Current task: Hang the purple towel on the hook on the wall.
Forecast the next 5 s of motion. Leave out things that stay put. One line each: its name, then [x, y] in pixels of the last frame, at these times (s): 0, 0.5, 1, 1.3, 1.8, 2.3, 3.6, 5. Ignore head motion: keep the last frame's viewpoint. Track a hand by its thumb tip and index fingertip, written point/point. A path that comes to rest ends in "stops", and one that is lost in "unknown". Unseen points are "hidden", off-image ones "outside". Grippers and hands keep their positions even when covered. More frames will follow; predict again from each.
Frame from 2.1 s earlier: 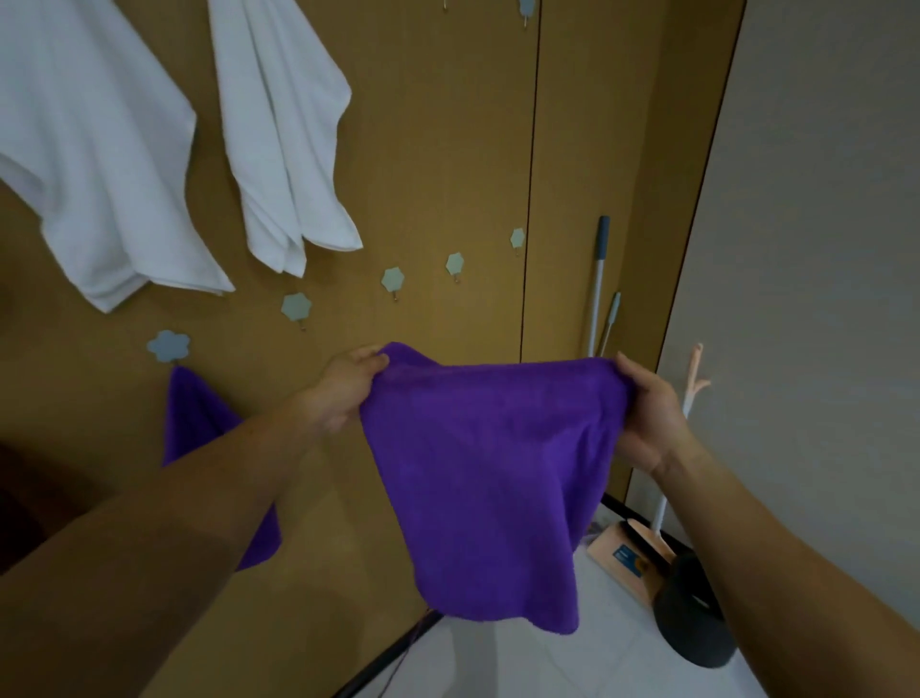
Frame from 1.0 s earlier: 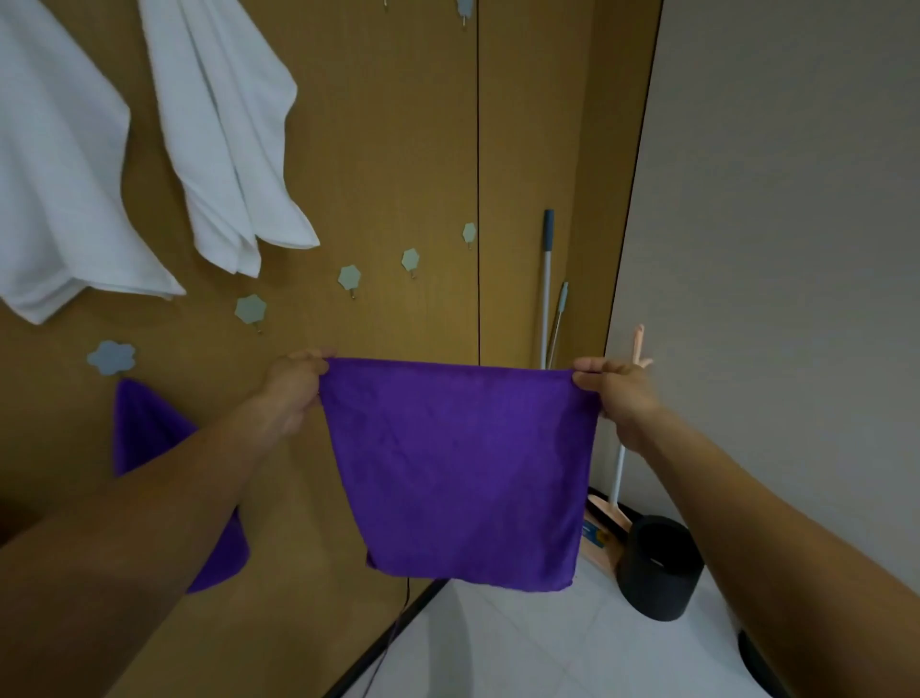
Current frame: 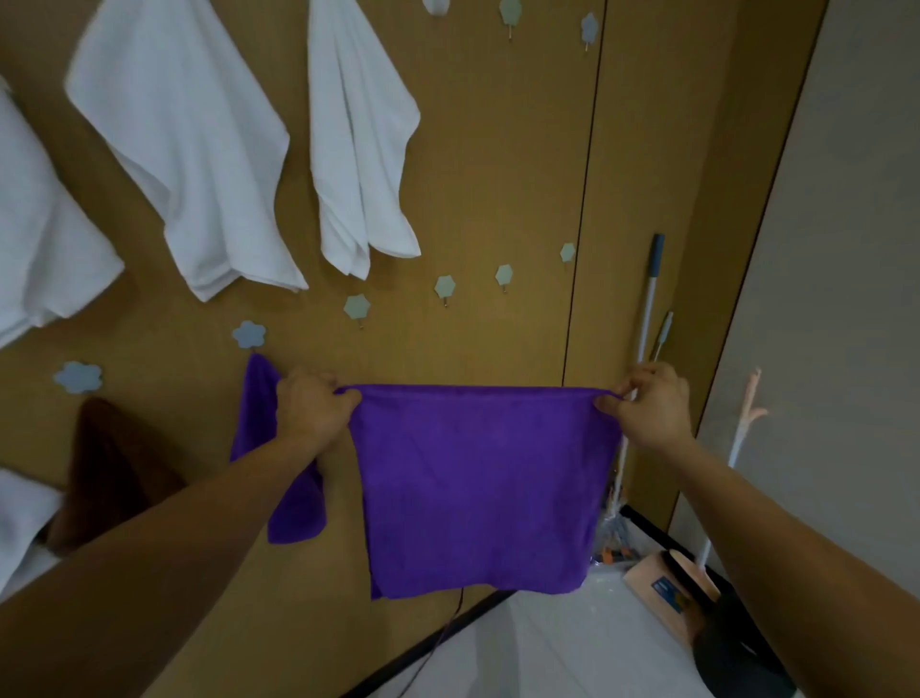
purple towel: [482, 486] [448, 501] [421, 461] [402, 436] [364, 410] [378, 440] [372, 433] hidden
left hand: [350, 389]/[345, 394] [313, 390]/[321, 374] [380, 384]/[378, 396] [356, 349]/[359, 363] [325, 315]/[322, 325] [352, 366]/[355, 373] [362, 429]/[358, 424] outside
right hand: [597, 401]/[611, 402] [493, 382]/[493, 376] [440, 361]/[446, 371] [398, 354]/[405, 353] [370, 306]/[375, 306] [374, 337]/[387, 339] [399, 416]/[394, 401] outside

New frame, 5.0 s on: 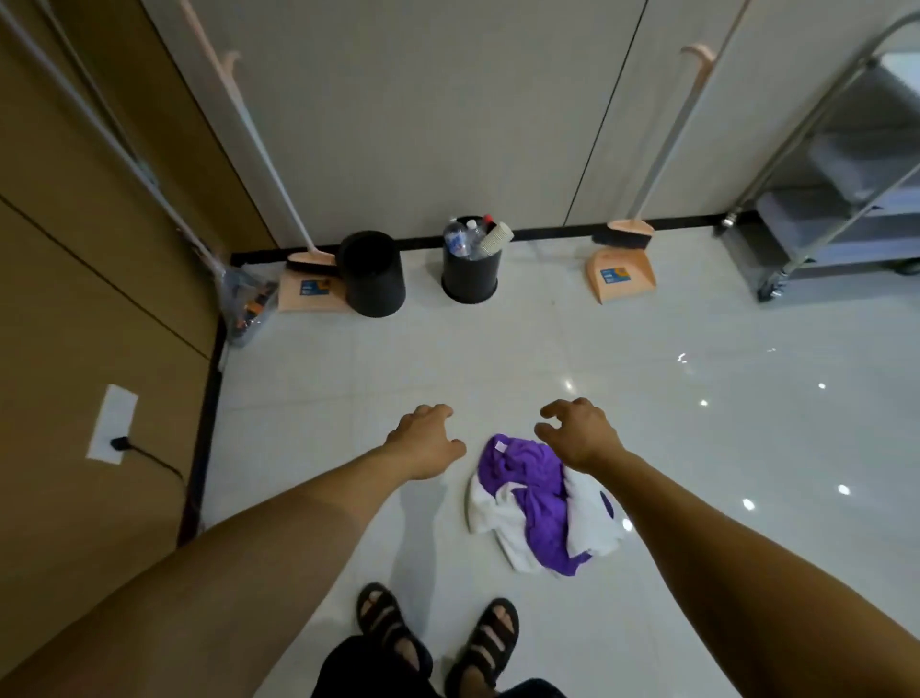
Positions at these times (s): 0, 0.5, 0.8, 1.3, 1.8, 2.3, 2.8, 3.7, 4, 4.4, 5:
purple towel: [548, 527] [548, 527] [548, 527] [538, 515] [562, 435] [545, 293] [560, 252] [366, 363] [278, 352] [77, 320] outside
left hand: [461, 443]/[447, 407] [490, 465]/[480, 453] [492, 481]/[484, 469] [497, 489]/[491, 478] [561, 440]/[555, 410] [536, 280]/[541, 280] [458, 110]/[475, 116] [250, 83]/[287, 109] [115, 165]/[146, 163] outside outside
right hand: [537, 426]/[541, 415] [545, 468]/[550, 472] [535, 495]/[540, 499] [541, 491]/[544, 500] [592, 394]/[583, 406] [573, 259]/[584, 242] [625, 91]/[622, 105] [266, 61]/[280, 169] [246, 76]/[242, 138] [255, 28]/[254, 76] [221, 101]/[260, 138]

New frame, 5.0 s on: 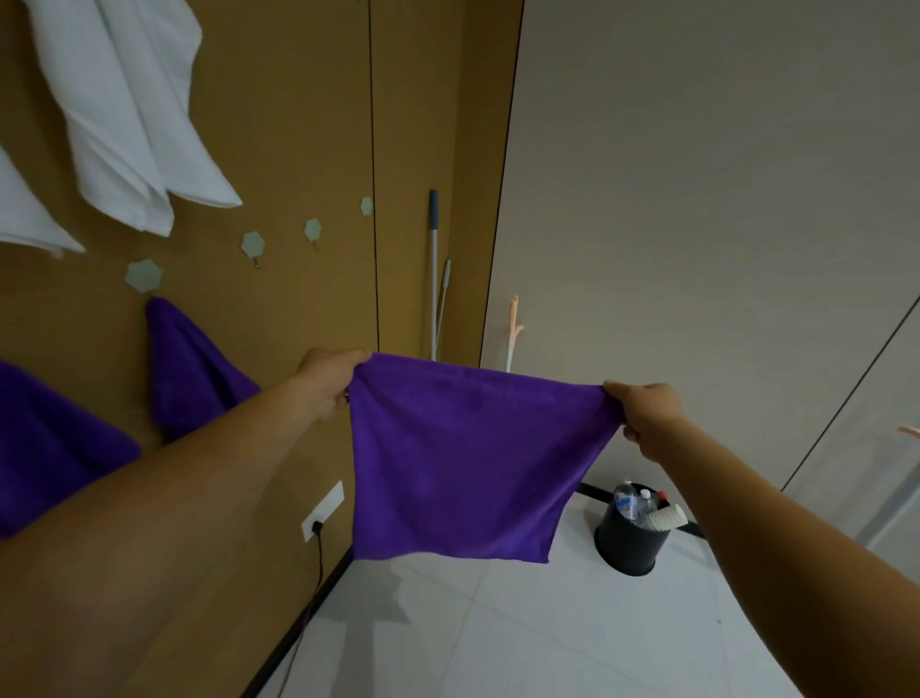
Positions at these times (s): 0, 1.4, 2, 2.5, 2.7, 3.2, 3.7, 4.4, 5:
purple towel: [467, 461] [449, 391] [376, 369] [338, 375] [329, 358] [286, 314] [293, 345] [288, 340] [294, 335]
left hand: [372, 354]/[371, 364] [327, 327]/[323, 341] [276, 318]/[288, 308] [316, 323]/[307, 331] [284, 291]/[283, 312] [230, 258]/[226, 281] [248, 329]/[245, 344] [265, 305]/[244, 280] [264, 306]/[245, 265]
right hand: [604, 384]/[618, 404] [512, 326]/[515, 318] [445, 295]/[446, 290] [342, 312]/[344, 311] [320, 286]/[326, 296] [265, 247]/[277, 259] [276, 288]/[290, 299] [310, 334]/[305, 332] [273, 303]/[257, 276]

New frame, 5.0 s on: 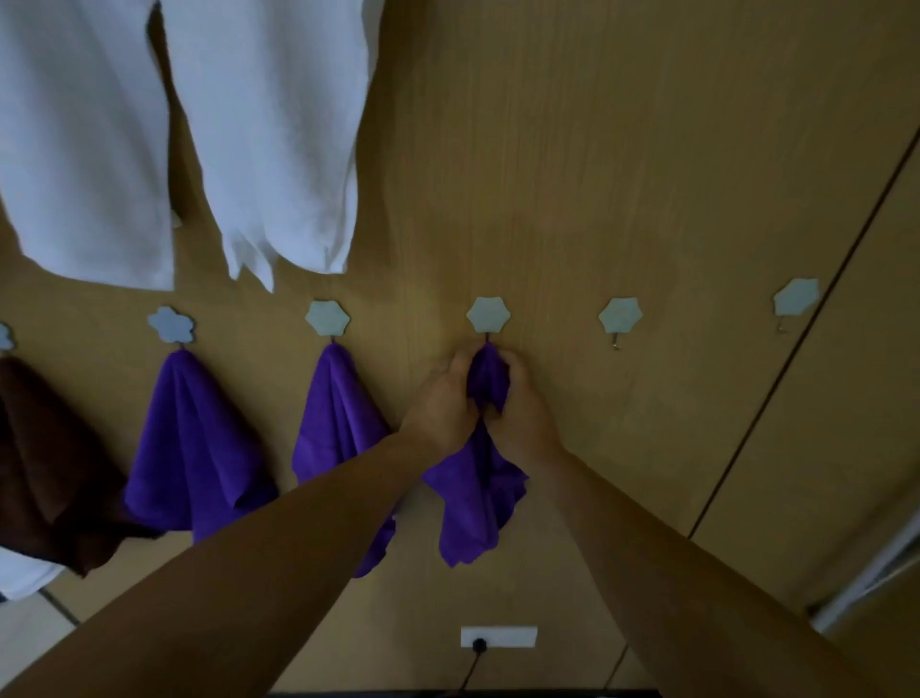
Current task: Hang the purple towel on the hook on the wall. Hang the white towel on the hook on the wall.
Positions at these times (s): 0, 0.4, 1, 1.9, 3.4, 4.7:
left hand: [469, 399]/[478, 335] [460, 404]/[470, 344] [478, 399]/[470, 346] [465, 479]/[456, 406] unknown
right hand: [485, 400]/[495, 352] [515, 479]/[500, 432] [502, 411]/[524, 361] [506, 494]/[556, 449] unknown

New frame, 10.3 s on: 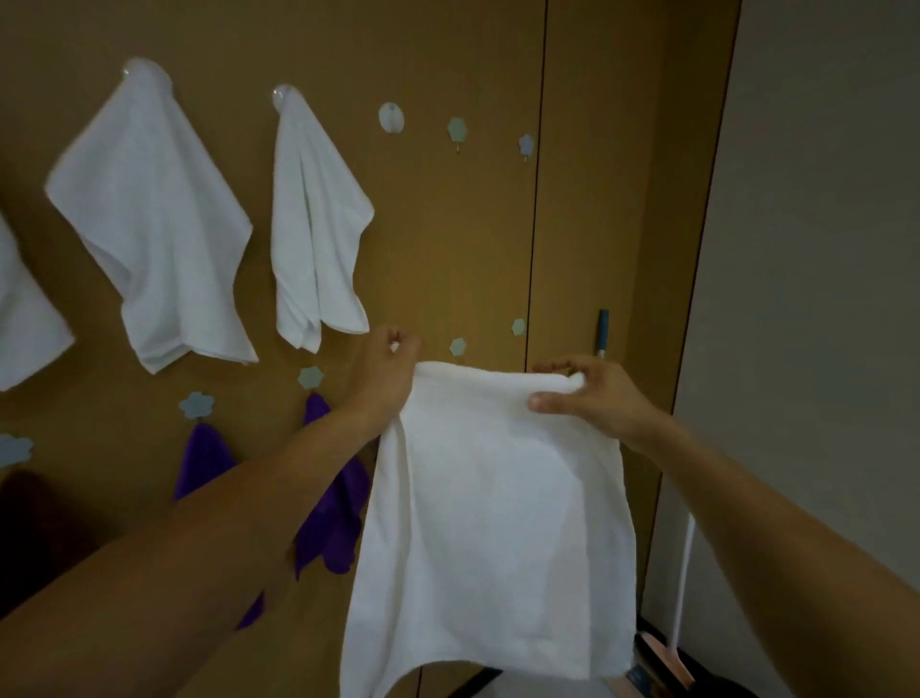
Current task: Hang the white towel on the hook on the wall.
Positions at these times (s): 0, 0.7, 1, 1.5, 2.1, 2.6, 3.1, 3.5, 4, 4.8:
white towel: [496, 521] [444, 301] [428, 239] [408, 219] [411, 227] [416, 238] [419, 240] [423, 247] [414, 233] hidden
left hand: [419, 332]/[417, 337] [414, 208]/[414, 219] [392, 135]/[393, 151] [368, 109]/[355, 120] [383, 143]/[380, 131] [399, 169]/[391, 152] [395, 191]/[387, 197] [403, 239]/[391, 233] [431, 371]/[424, 371] outside
right hand: [529, 391]/[535, 373] [464, 214]/[472, 227] [437, 143]/[444, 158] [412, 113]/[415, 118] [409, 145]/[405, 143] [398, 162]/[401, 148] [419, 184]/[419, 198] [433, 222]/[423, 228] [473, 339]/[481, 340] outside

